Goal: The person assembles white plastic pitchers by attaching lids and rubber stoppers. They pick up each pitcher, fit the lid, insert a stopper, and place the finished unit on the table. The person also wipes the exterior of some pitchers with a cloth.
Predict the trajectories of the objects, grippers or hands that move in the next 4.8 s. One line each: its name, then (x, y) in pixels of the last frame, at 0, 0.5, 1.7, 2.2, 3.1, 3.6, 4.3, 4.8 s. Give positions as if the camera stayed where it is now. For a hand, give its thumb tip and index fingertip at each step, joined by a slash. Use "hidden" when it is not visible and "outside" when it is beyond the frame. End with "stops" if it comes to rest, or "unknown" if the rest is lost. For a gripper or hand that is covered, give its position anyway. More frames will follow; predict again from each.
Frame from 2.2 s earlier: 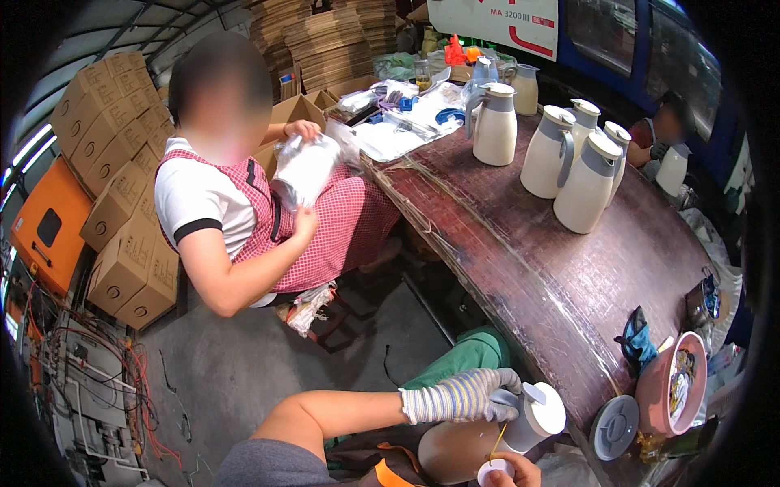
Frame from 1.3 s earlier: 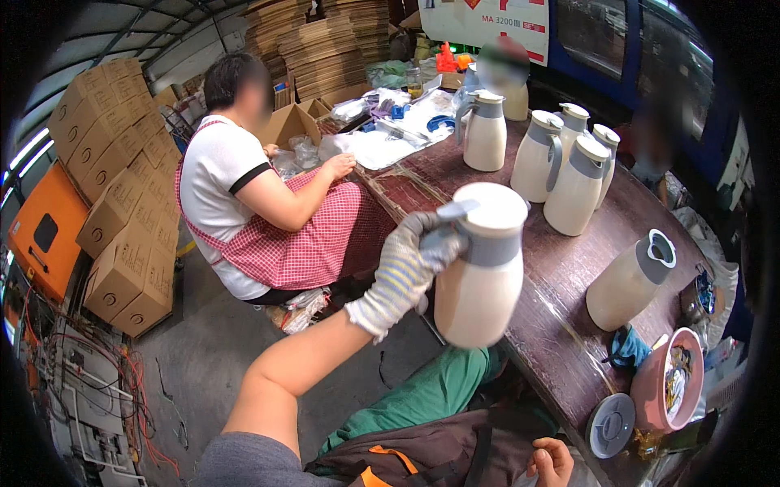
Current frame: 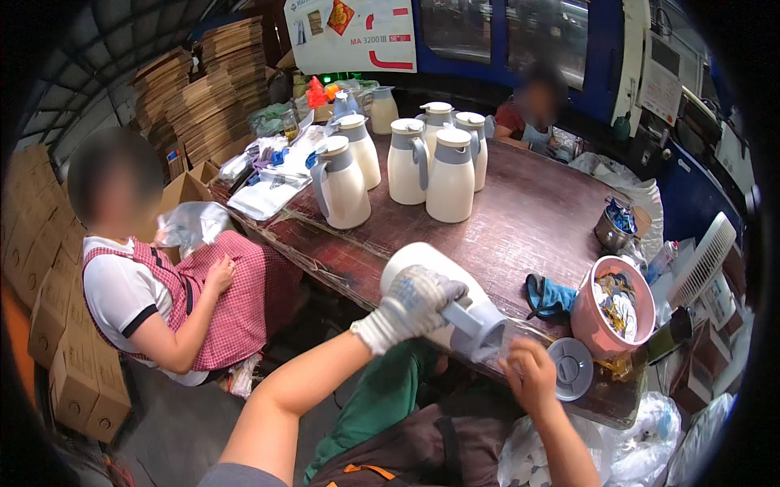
white pitcher with grey handle: (445, 298) (473, 430) (461, 440) (451, 438) (442, 425) (420, 443) (486, 388) (477, 383)
white pitcher lid with grey lever: hidden hidden (546, 454) (507, 432) (503, 413) (480, 444) (507, 343) (495, 336)
left hand: (459, 302)/(455, 291) (458, 422)/(466, 410) (457, 431)/(463, 419) (446, 446)/(459, 427) (473, 453)/(483, 433) (452, 417)/(457, 410) (478, 412)/(479, 414) (466, 377)/(476, 390)
right hand: (503, 367)/(514, 364) (533, 481)/(532, 485) (554, 465)/(558, 439) (491, 447)/(513, 405) (490, 421)/(504, 397) outside/(446, 449) (630, 334)/(642, 322) (648, 306)/(647, 307)

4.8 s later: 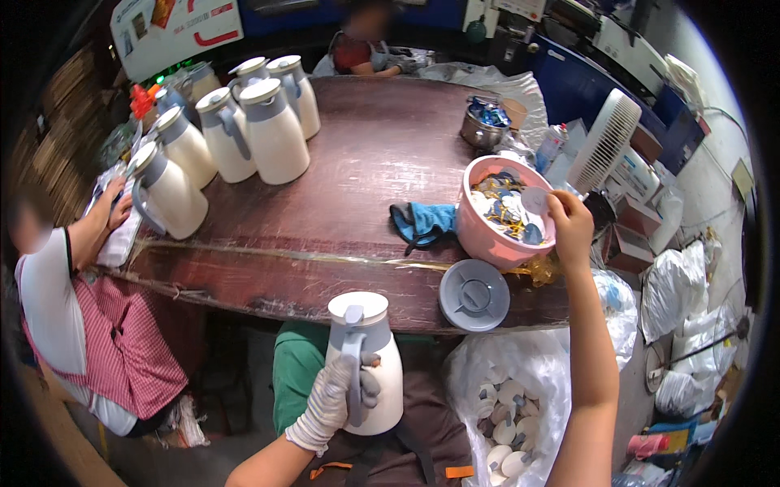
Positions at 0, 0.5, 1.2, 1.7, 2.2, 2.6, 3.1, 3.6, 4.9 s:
white pitcher with grey handle: (364, 365) (363, 370) (356, 373) (348, 401) (334, 406) (274, 358) (184, 216) (176, 184) (176, 184)
white pitcher lid with grey lever: (358, 307) (356, 308) (343, 312) (352, 343) (321, 349) (230, 297) (155, 178) (152, 151) (152, 151)
round hang tag with gold string: (536, 201) (379, 359) (340, 356) (420, 351) (382, 406) (252, 347) hidden hidden hidden
left hand: (352, 358)/(375, 362) (351, 368)/(352, 359) (342, 369)/(333, 346) (321, 374)/(317, 350) (309, 377)/(299, 359) (212, 348)/(206, 325) (178, 237)/(152, 225) (288, 328)/(286, 318) (347, 353)/(354, 337)
right hand: (551, 202)/(549, 203) (397, 350)/(391, 344) (358, 360)/(343, 333) (429, 344)/(426, 345) (394, 411)/(395, 410) (398, 409)/(392, 407) (414, 412)/(409, 410) (408, 390)/(404, 401) (422, 393)/(412, 403)

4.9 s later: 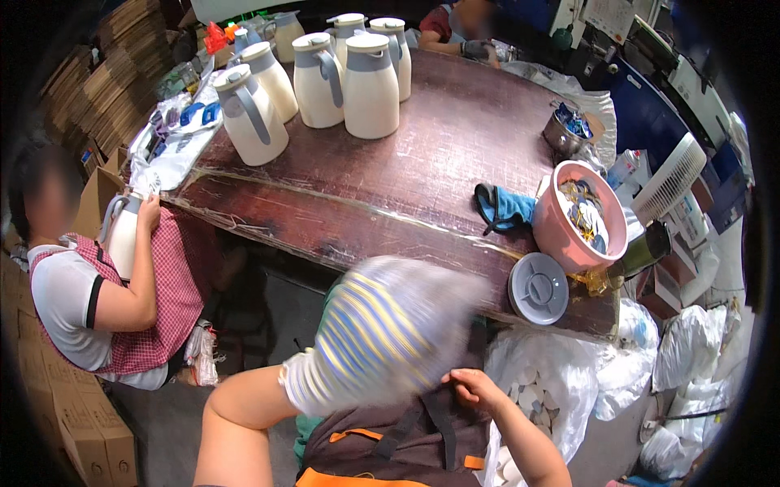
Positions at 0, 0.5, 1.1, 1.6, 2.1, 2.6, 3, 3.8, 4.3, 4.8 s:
white plastic bag of lids: (540, 399) (540, 399) (540, 399) (540, 399) (540, 399) (540, 399) (540, 399) (524, 418) (544, 387) (533, 385)
left hand: (434, 314)/(450, 297) (315, 412)/(308, 414) (319, 398)/(313, 400) (313, 412)/(307, 414) (312, 421)/(305, 423) (322, 410)/(314, 415) (311, 371)/(305, 372) (440, 424)/(441, 423) (441, 415)/(441, 415) (470, 408)/(461, 403)
right hand: (456, 373)/(443, 381) (449, 370)/(439, 381) (446, 370)/(441, 384) (447, 368)/(444, 384) (433, 367)/(431, 383) (443, 370)/(442, 391) (460, 370)/(449, 386) (442, 485)/(453, 472) (495, 414)/(500, 405) (483, 458)/(491, 455)

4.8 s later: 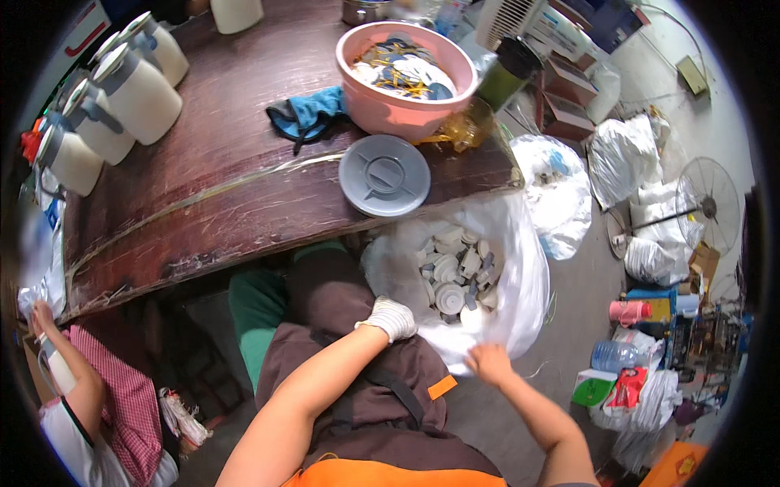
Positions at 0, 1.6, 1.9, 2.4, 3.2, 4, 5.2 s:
white pitcher with grey handle: (235, 13) (270, 362) (278, 310) (299, 325) (317, 347) stops
white pitcher lid with grey lever: hidden hidden hidden (451, 292) (356, 334) (334, 323) (321, 374)
left hand: (412, 326)/(402, 324) (214, 316)/(215, 294) (221, 310)/(219, 293) (264, 334)/(257, 313) (319, 377)/(309, 348) (299, 344)/(306, 307) (284, 312)/(286, 294)
right hand: (462, 364)/(470, 356) (330, 340)/(306, 317) (448, 283)/(453, 272) (442, 305)/(454, 269) (355, 368)/(323, 310) (342, 365)/(309, 288) (327, 414)/(292, 375)

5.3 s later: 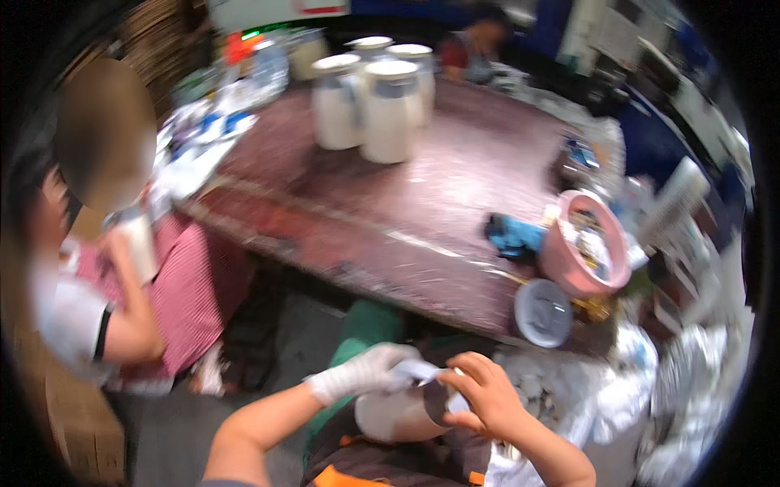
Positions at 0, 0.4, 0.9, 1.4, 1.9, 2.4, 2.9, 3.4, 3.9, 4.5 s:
white pitcher with grey handle: (405, 408) (483, 367) (491, 343) (437, 355) (433, 355) (433, 341) (419, 361) (418, 368) (437, 374) (428, 358)
white pitcher lid with grey lever: (456, 397) (510, 323) (501, 292) (458, 303) (453, 302) (451, 295) (451, 320) (444, 332) (458, 341) (445, 333)
round blue hang tag with gold string: hidden hidden (601, 262) (459, 358) (419, 347) (444, 334) (480, 365) (446, 401) (463, 409) (456, 400)
left hand: (409, 385)/(419, 373) (441, 406)/(442, 413) (462, 364)/(461, 367) (436, 358)/(441, 354) (413, 332)/(412, 334) (426, 355)/(431, 329) (410, 360)/(402, 327) (406, 364)/(400, 340) (405, 374)/(419, 362) (400, 373)/(402, 362)
right hand: (441, 418)/(442, 378) (562, 287)/(559, 272) (604, 259)/(605, 254) (465, 351)/(465, 348) (501, 348)/(491, 338) (447, 354)/(455, 319) (490, 357)/(491, 344) (455, 406)/(446, 402) (475, 413)/(469, 415) (474, 403)/(466, 403)

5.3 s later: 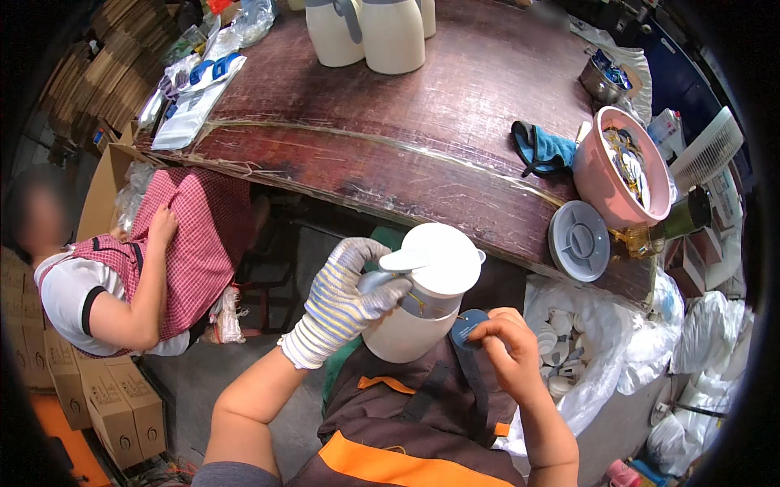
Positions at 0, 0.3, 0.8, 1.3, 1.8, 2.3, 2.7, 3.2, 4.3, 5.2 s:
white pitcher with grey handle: (417, 298) (404, 300) (305, 127) (210, 51) stops
white pitcher lid with grey lever: (440, 258) (418, 259) (286, 77) (209, 19) stops
round blue hang tag with gold string: (469, 330) (347, 286) (256, 128) (285, 109) hidden hidden hidden hidden hidden hidden
left hand: (406, 290)/(392, 267) (385, 307)/(370, 274) (284, 131)/(264, 119) (372, 228)/(362, 190) (352, 155)/(339, 140) (351, 155)/(339, 139) (352, 154)/(340, 139) (350, 154)/(338, 140) (353, 154)/(341, 139) (358, 151)/(349, 141)
right hand: (486, 342)/(477, 338) (479, 333)/(474, 324) (474, 348)/(470, 341) (474, 347)/(471, 342) (448, 358)/(445, 351) (424, 355)/(422, 354) (425, 351)/(423, 353) (423, 346)/(422, 348) (426, 343)/(427, 346) (471, 279)/(468, 281)

